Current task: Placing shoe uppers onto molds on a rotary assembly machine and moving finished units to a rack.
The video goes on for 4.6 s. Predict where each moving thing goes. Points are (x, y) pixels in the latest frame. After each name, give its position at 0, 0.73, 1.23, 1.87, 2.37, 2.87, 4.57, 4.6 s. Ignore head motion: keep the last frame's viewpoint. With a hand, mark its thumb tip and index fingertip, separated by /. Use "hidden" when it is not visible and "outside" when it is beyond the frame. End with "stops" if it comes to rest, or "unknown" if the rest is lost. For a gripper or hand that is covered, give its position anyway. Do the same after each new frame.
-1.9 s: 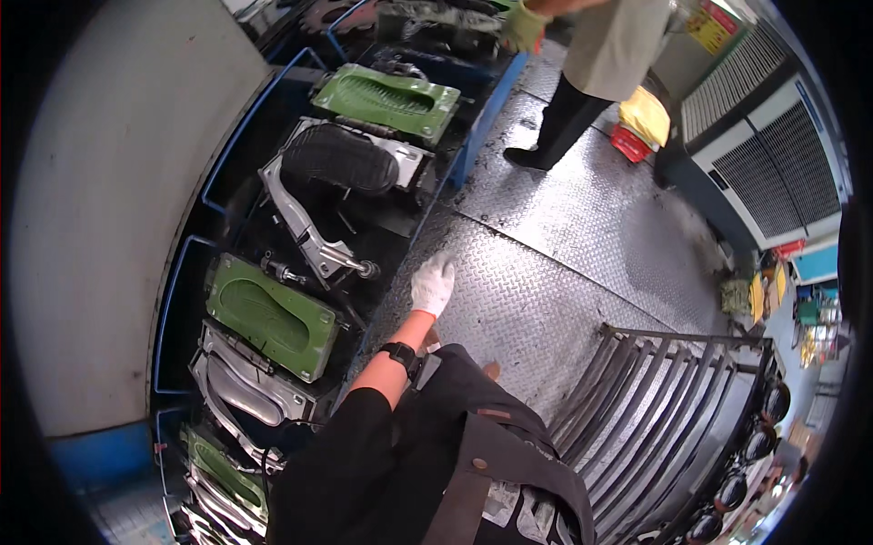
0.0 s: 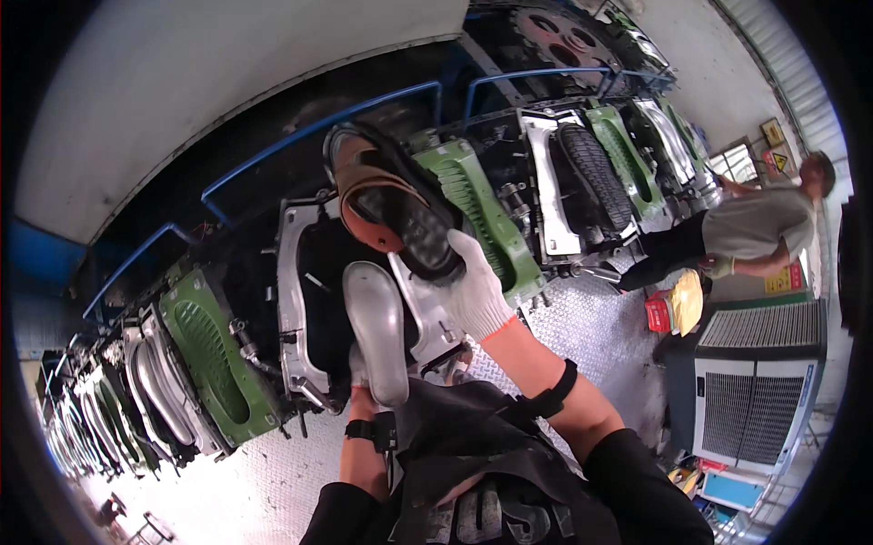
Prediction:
brown strap sandal with black sole: (391, 204) (639, 186) stops
brown strap sandal with black sole: (595, 174) (595, 174) (595, 174) (577, 179) (580, 179) (583, 189) (673, 171) (671, 174)
silver metal shoe last: (377, 330) (381, 273) stops
left hand: (356, 359)/(365, 343) (429, 387)/(435, 389) (549, 253)/(530, 253) (539, 236)/(538, 228) (552, 265)/(549, 256) (553, 269)/(553, 254) (557, 232)/(544, 229) (557, 233)/(545, 232)
right hand: (451, 238)/(434, 229) (667, 219)/(648, 206) (651, 240)/(634, 241) (606, 236)/(605, 196) (598, 233)/(595, 196) (601, 257)/(598, 229) (689, 205)/(671, 194) (684, 217)/(667, 203)

